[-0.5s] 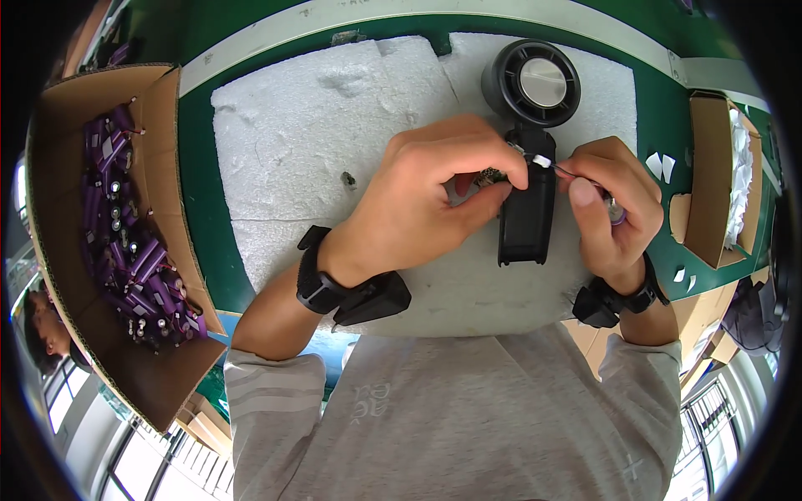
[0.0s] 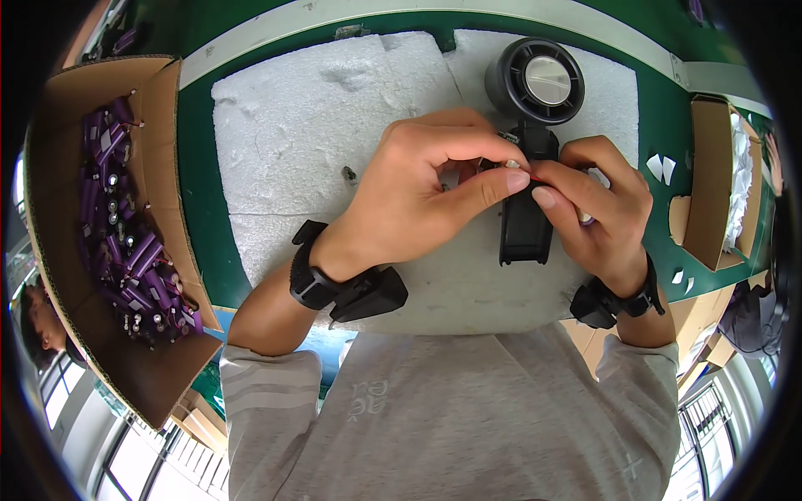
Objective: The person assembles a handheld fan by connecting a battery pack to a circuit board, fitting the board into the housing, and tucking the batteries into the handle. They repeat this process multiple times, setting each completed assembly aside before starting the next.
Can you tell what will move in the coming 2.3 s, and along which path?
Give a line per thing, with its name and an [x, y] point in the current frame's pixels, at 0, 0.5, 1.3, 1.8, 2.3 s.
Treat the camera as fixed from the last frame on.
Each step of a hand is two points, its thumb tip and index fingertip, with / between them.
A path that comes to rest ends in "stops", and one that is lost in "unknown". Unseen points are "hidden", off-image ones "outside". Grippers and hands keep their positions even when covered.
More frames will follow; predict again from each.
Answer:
left hand: [518, 178]/[523, 171] [495, 191]/[526, 152] [488, 187]/[517, 142] [483, 191]/[508, 141] [489, 187]/[507, 133]
right hand: [539, 188]/[540, 168] [527, 186]/[529, 174] [531, 192]/[528, 179] [535, 190]/[531, 175] [531, 184]/[530, 172]

